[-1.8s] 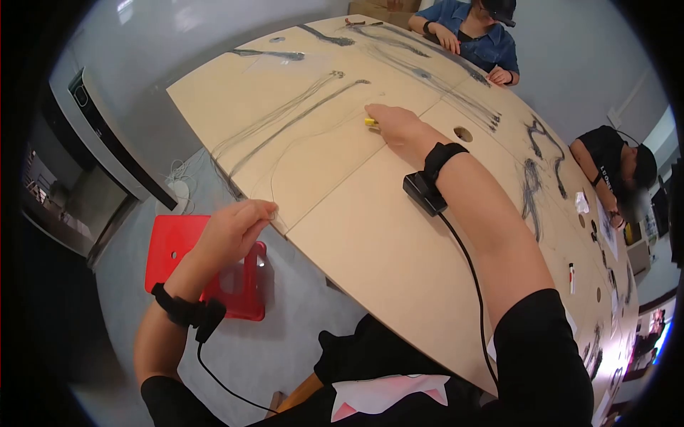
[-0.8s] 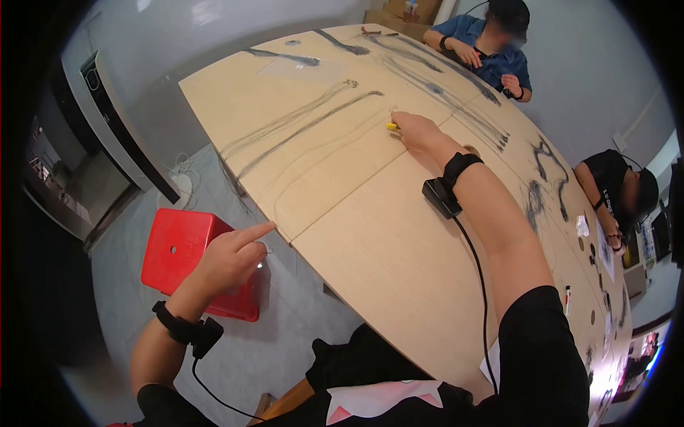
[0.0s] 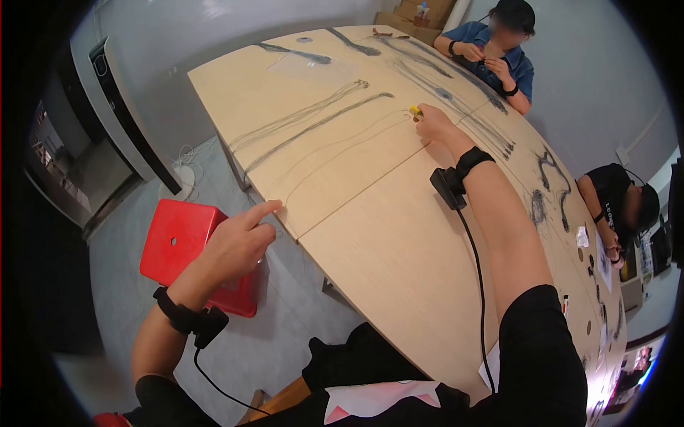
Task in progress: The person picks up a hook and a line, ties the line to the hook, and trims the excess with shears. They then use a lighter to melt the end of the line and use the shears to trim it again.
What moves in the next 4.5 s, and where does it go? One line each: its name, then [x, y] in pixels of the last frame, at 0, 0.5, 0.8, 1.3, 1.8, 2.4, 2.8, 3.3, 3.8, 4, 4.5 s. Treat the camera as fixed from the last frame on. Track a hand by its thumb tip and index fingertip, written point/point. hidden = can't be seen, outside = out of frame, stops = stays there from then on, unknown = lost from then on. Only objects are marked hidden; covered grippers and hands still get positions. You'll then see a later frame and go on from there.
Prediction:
yellow lighter: [415, 111] [418, 111] [416, 116] [406, 115] [410, 119] [419, 111] [407, 118] [344, 140] [309, 186] [356, 121] [441, 99]
doubled gray fishing line: [340, 152] [342, 156] [341, 156] [329, 152] [331, 157] [330, 158] [331, 155] [300, 172] stops
fishing hook with gray line: hidden [276, 234] [287, 249] [270, 236] [268, 232] [269, 231] [269, 232] [261, 219] [294, 220] [324, 164] hidden
left hand: [266, 243]/[263, 243] [264, 244]/[261, 242] [269, 252]/[265, 252] [258, 243]/[251, 243] [255, 238]/[249, 238] [258, 238]/[252, 237] [257, 239]/[250, 239] [254, 229]/[257, 229] [293, 228]/[296, 227] [288, 227]/[291, 228] [239, 239]/[240, 236]
right hand: [420, 124]/[417, 119] [421, 123]/[417, 118] [419, 127]/[416, 126] [409, 126]/[407, 124] [413, 130]/[412, 128] [417, 120]/[415, 120] [409, 128]/[408, 127] [330, 160]/[326, 156] [294, 210]/[301, 210] [334, 143]/[338, 143] [428, 109]/[433, 115]

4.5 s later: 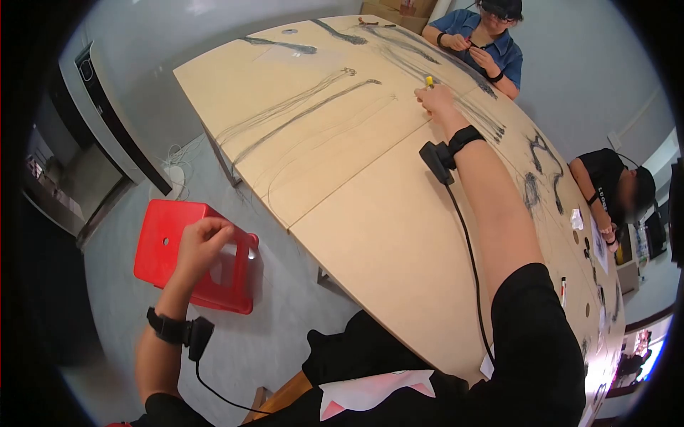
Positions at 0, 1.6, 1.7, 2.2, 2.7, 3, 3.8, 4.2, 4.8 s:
yellow lighter: [430, 82] hidden hidden [593, 370] [570, 344] [556, 348] stops

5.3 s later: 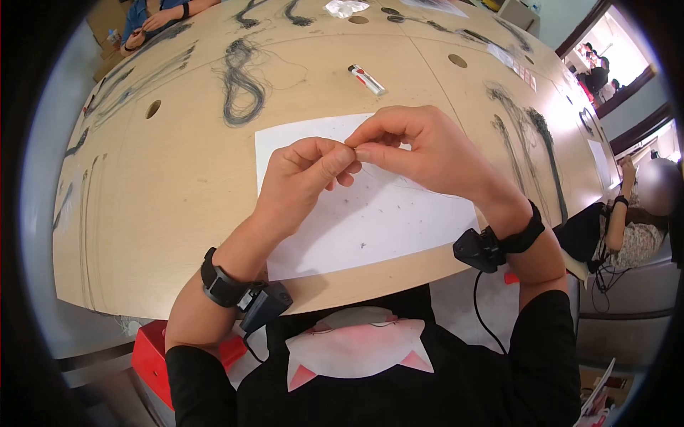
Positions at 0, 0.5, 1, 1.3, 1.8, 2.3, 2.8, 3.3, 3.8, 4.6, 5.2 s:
pink thread shears: [403, 169] [403, 169] [403, 169] [403, 169] [403, 169] [403, 167] [396, 111] [352, 151] [346, 168] [340, 179] [341, 176]
small dark fishing hook: [344, 139] [342, 142] [340, 136] [340, 139] [340, 145] [340, 150] [313, 147] [296, 141] [317, 155] hidden hidden
thin gray fishing line: hidden hidden hidden [363, 141] [390, 215] [353, 243] [329, 240] [329, 219] [346, 225] stops
left hand: [345, 151]/[351, 161] [347, 150]/[354, 148] [338, 146]/[347, 150] [296, 121]/[310, 121] [238, 107]/[245, 107] [342, 162]/[347, 169] [311, 159]/[318, 161] [296, 152]/[307, 147] [312, 167]/[320, 159] [314, 175]/[321, 164] [314, 172]/[321, 163]
right hand: [368, 152]/[361, 149] [361, 142]/[362, 141] [367, 138]/[366, 134] [441, 171]/[441, 169] [525, 307]/[523, 304] [431, 199]/[436, 186] [373, 128]/[391, 120] [327, 161]/[329, 136] [331, 179]/[333, 148] [330, 185]/[329, 156] [335, 178]/[335, 155]

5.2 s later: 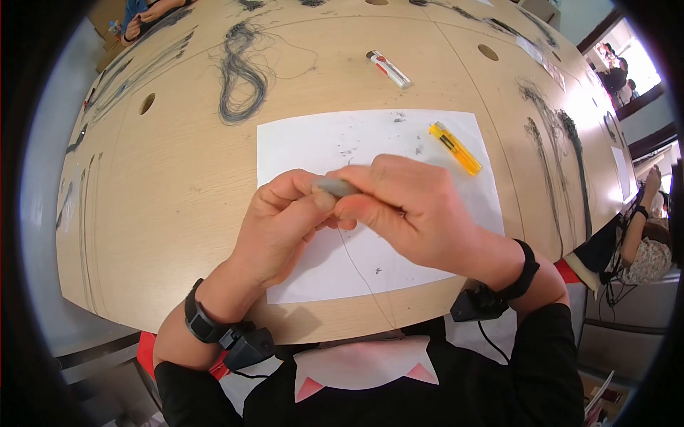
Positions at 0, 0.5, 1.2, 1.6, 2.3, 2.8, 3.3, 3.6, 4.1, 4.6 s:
pink thread shears: [355, 193] [383, 177] [376, 178] [362, 189] [356, 197] [355, 193] [376, 181] [376, 183] [362, 193] [368, 186]
small dark fishing hook: hidden [337, 189] [316, 170] hidden hidden hidden [333, 186] [335, 182] [318, 175] [325, 178]
left hand: [320, 199]/[329, 188] [335, 202]/[341, 202] [314, 184]/[325, 183] [313, 192]/[330, 187] [320, 197]/[327, 189] [320, 195]/[327, 190] [332, 201]/[338, 200] [335, 202]/[342, 199] [317, 186]/[325, 185] [325, 196]/[331, 192]
right hand: [347, 214]/[348, 179] [361, 200]/[356, 170] [361, 190]/[360, 156] [344, 214]/[346, 173] [345, 214]/[338, 185] [348, 210]/[338, 191] [361, 198]/[355, 169] [361, 200]/[355, 172] [348, 216]/[346, 184] [351, 210]/[353, 175]

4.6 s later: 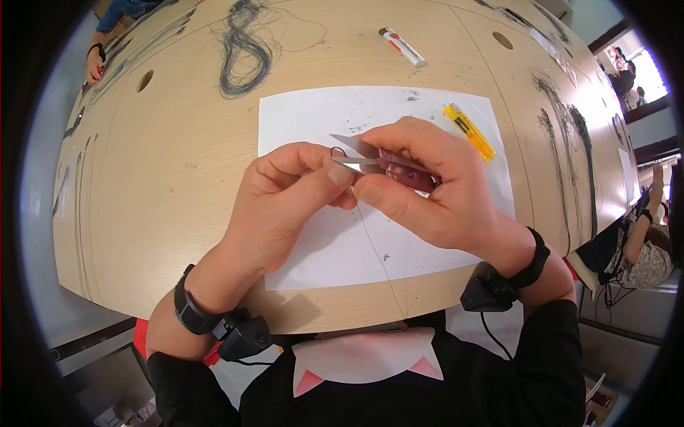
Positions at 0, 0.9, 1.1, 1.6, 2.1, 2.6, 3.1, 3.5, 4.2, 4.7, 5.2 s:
pink thread shears: [385, 163] [383, 168] [378, 173] [372, 177] [372, 172] [395, 162] [406, 159] [382, 173] [380, 174] stops
small dark fishing hook: [338, 152] [329, 152] hidden hidden hidden [351, 163] [341, 159] hidden hidden hidden hidden
left hand: [337, 172]/[345, 168] [326, 169]/[335, 161] [331, 176]/[341, 164] [331, 178]/[340, 170] [333, 176]/[345, 167] [348, 185]/[353, 179] [341, 181]/[350, 174] [333, 177]/[346, 168] [337, 181]/[350, 175] stops
right hand: [367, 188]/[370, 150] [367, 196]/[373, 158] [365, 199]/[364, 161] [360, 201]/[356, 168] [362, 198]/[356, 165] [379, 183]/[375, 142] [388, 179]/[385, 135] [371, 197]/[365, 154] [369, 196]/[362, 157] [365, 199]/[358, 168] [366, 197]/[356, 167]

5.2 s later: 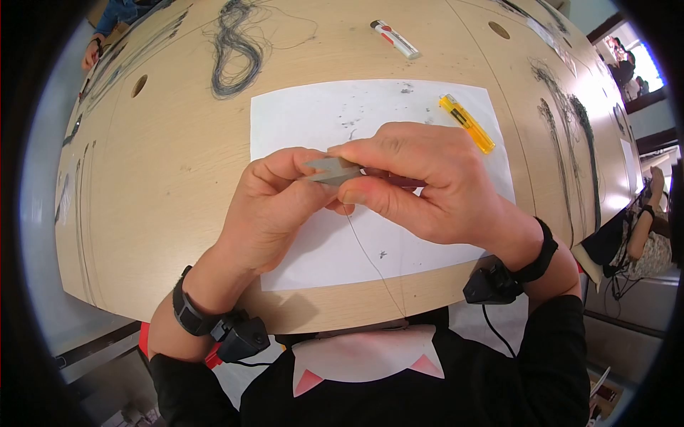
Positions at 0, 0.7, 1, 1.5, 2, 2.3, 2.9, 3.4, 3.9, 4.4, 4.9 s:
pink thread shears: [363, 173] [379, 161] [385, 167] [367, 172] [368, 178] [368, 178] [370, 172] [368, 172] [366, 169] [381, 137] [383, 160]
small dark fishing hook: hidden [341, 165] [336, 164] hidden hidden hidden hidden hidden hidden [327, 150] [348, 165]
left hand: [326, 182]/[337, 167] [342, 186]/[346, 180] [342, 187]/[348, 180] [318, 177]/[330, 169] [329, 184]/[338, 179] [331, 183]/[343, 178] [326, 175]/[339, 171] [332, 181]/[340, 171] [330, 177]/[342, 168] [328, 173]/[340, 168] [347, 190]/[352, 182]
right hand: [354, 195]/[342, 163] [371, 180]/[354, 140] [372, 186]/[364, 142] [354, 202]/[352, 164] [353, 203]/[348, 167] [354, 201]/[354, 170] [357, 198]/[359, 165] [360, 196]/[359, 162] [360, 194]/[358, 164] [362, 172]/[362, 143] [371, 178]/[361, 142]

